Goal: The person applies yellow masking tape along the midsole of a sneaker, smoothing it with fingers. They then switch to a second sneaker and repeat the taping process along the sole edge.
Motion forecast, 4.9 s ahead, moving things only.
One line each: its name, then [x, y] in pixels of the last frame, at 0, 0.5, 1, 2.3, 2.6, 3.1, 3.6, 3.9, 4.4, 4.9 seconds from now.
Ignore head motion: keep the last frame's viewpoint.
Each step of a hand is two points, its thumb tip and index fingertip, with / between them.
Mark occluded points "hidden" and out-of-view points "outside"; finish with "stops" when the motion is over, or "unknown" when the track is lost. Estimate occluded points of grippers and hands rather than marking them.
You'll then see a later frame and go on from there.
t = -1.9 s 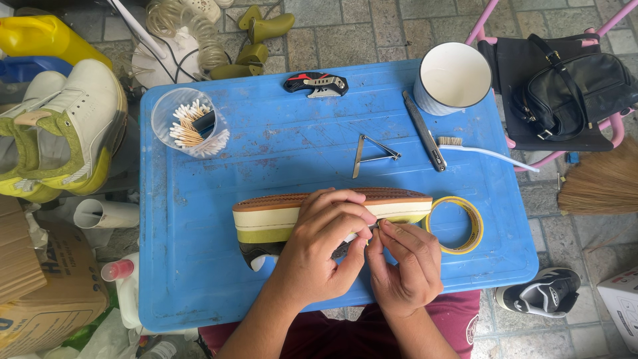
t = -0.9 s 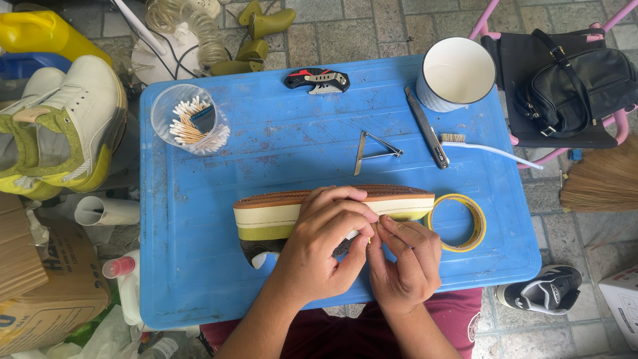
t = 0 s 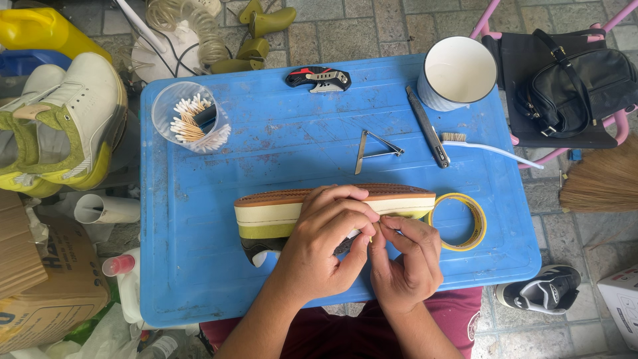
left hand: [366, 234]/[366, 234] [366, 233]/[367, 233] [366, 231]/[367, 231] [357, 222]/[381, 187] [362, 221]/[382, 191] [366, 219]/[375, 204] [368, 218]/[371, 204] [376, 214]/[373, 200] [377, 213]/[371, 203] [376, 213]/[369, 205]
right hand: [375, 225]/[384, 226] [373, 226]/[382, 222] [379, 241]/[384, 221] [379, 225]/[391, 223] [382, 223]/[391, 224] [382, 219]/[392, 225] stops

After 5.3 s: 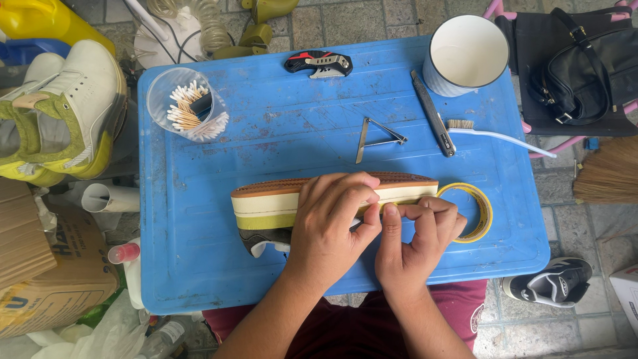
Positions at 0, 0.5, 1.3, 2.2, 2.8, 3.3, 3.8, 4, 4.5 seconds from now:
left hand: [377, 204]/[369, 198] [377, 207]/[369, 203] [376, 207]/[369, 207] [376, 207]/[367, 207] [375, 211]/[368, 207] [376, 214]/[376, 194] [383, 208]/[383, 193] [383, 211]/[377, 187] [373, 212]/[380, 180]
right hand: [387, 207]/[397, 212] [393, 210]/[398, 217] [395, 205]/[402, 224] [403, 204]/[416, 198] [385, 213]/[399, 200] [384, 206]/[401, 202] [390, 208]/[399, 202] stops

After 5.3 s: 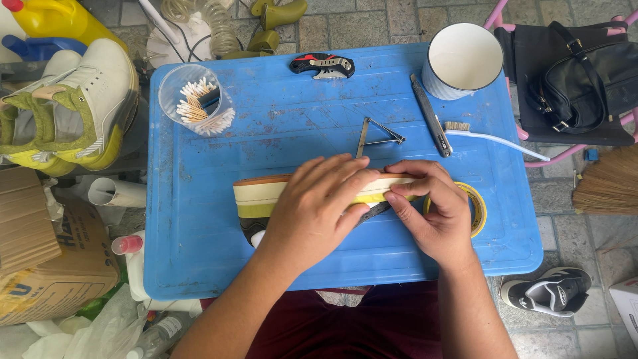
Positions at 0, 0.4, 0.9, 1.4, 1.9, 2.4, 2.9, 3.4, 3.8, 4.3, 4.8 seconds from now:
black sneaker with white stripes and yellow tape: [334, 201] [330, 203] [329, 201] [330, 202] [330, 201] [328, 203] [329, 201] [329, 201] [329, 207] [318, 212] [327, 206]
left hand: [364, 209]/[369, 176] [350, 207]/[353, 174] [342, 208]/[352, 179] [345, 209]/[348, 181] [346, 198]/[349, 180] [349, 198]/[348, 179] [362, 202]/[350, 177] [354, 198]/[356, 171] [308, 200]/[318, 175] [297, 203]/[305, 177] [305, 194]/[302, 179]
right hand: [387, 197]/[395, 191] [399, 196]/[396, 185] [374, 202]/[381, 196] [379, 205]/[382, 192] [382, 202]/[385, 192] [379, 197]/[387, 164] [375, 196]/[387, 167] [365, 196]/[390, 175] [375, 201]/[380, 171] [316, 204]/[316, 184] [390, 192]/[383, 172]

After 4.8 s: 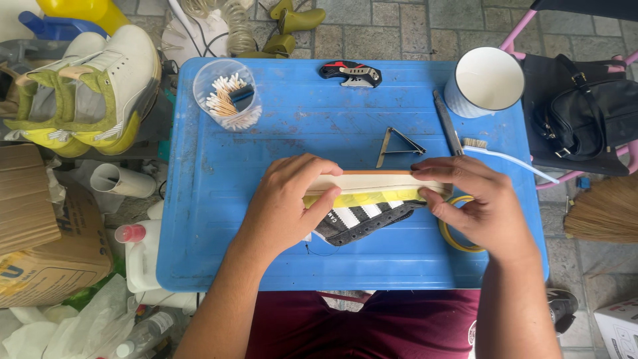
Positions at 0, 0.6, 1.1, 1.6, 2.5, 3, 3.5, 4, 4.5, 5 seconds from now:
black sneaker with white stripes and yellow tape: [359, 204] [353, 207] [352, 208] [333, 201] [320, 179] [325, 190] [325, 194] [235, 236] [85, 326] outside
black sneaker with white stripes, no tape: [558, 310] [558, 310] [558, 310] [558, 310] [558, 310] [558, 310] [558, 310] [558, 310] [558, 310] [414, 158]
left hand: [337, 192]/[336, 176] [312, 257]/[304, 170] [299, 253]/[271, 169] [272, 215]/[251, 182] [237, 181]/[224, 177] [269, 186]/[259, 154] [258, 216]/[237, 170] [184, 297]/[117, 247] [113, 334]/[57, 309] [113, 348]/[78, 331]
right hand: [421, 196]/[418, 176] [421, 197]/[414, 182] [411, 205]/[421, 184] [416, 166]/[407, 152] [399, 171]/[406, 139] [403, 186]/[414, 141] [404, 194]/[420, 139] [324, 245]/[332, 169] [376, 190]/[376, 178] [380, 192]/[392, 178]

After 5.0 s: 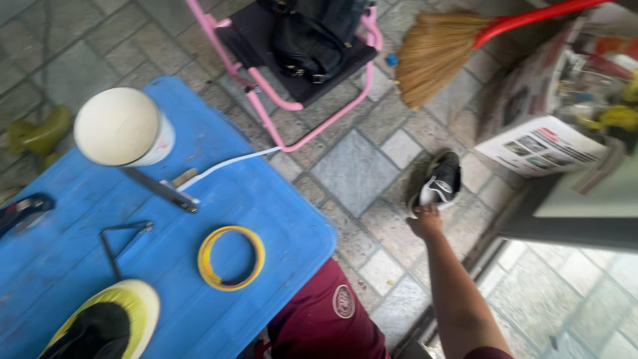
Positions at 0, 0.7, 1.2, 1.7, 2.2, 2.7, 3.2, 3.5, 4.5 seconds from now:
black sneaker with white stripes and yellow tape: [85, 339] [145, 295] [149, 279] [153, 292] [208, 259] [81, 333] [117, 335] [124, 337] outside
black sneaker with white stripes, no tape: [437, 185] [514, 309] [460, 297] [355, 273] [332, 255] [356, 245] [373, 234] [366, 237] [307, 246]
left hand: [145, 336]/[119, 316] [120, 323]/[98, 319] [182, 299]/[157, 295] [155, 299]/[137, 308] [196, 254]/[188, 254] [32, 339]/[28, 325] [84, 348]/[79, 341] [94, 349]/[87, 337] [295, 321]/[278, 311]
right hand: [401, 216]/[413, 203] [486, 276]/[499, 276] unknown

